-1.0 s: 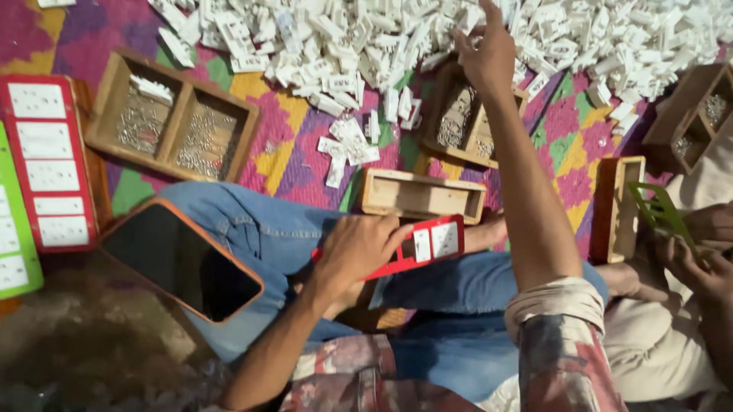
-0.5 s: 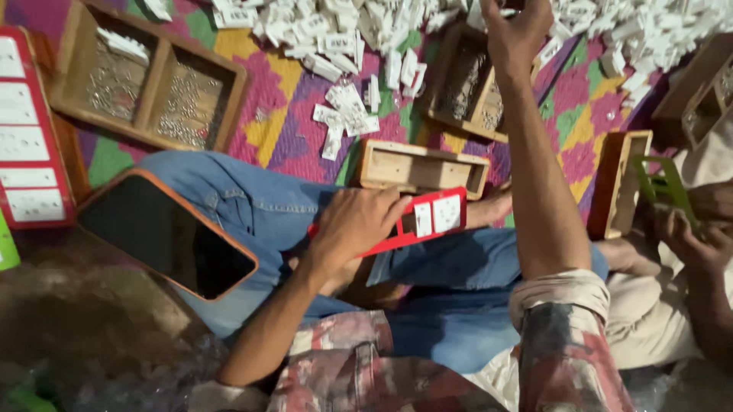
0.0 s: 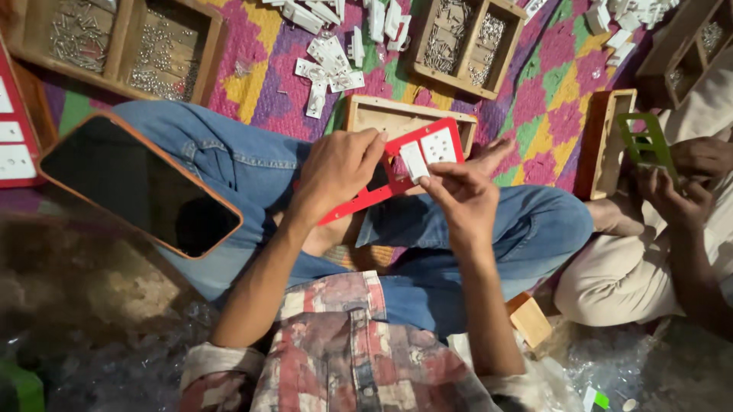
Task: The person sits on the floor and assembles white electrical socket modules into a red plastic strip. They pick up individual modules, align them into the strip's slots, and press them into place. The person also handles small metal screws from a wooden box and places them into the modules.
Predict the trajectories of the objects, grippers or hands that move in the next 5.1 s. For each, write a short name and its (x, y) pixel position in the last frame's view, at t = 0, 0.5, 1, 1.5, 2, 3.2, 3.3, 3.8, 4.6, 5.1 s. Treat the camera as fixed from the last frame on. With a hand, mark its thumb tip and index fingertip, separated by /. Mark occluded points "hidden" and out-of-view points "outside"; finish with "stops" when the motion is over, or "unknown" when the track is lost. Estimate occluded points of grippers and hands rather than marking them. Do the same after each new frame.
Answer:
red plastic socket strip: (384, 172) (399, 148) (377, 111) (399, 143) (409, 153) (367, 135) (366, 132) (369, 138) stops
white switch module: (415, 162) (399, 206) (419, 179) (394, 159) (403, 155) (363, 124) (362, 121) (367, 127) (369, 129) (371, 132)
small metal screw: hidden hidden hidden hidden hidden hidden hidden hidden (453, 55) (406, 141)
left hand: (385, 135)/(371, 153) (378, 126)/(371, 140) (388, 144)/(372, 123) (407, 165)/(389, 121) (403, 186)/(393, 102) (360, 128)/(359, 112) (358, 127)/(356, 108) (365, 133)/(355, 113) (367, 134)/(365, 116) (370, 137)/(365, 116)
right hand: (427, 178)/(435, 163) (409, 221)/(415, 210) (427, 202)/(434, 190) (408, 185)/(418, 172) (413, 178)/(416, 164) (416, 155)/(437, 113) (453, 95)/(459, 75) (444, 54)/(444, 47) (459, 50)/(471, 48) (424, 141)/(427, 125)

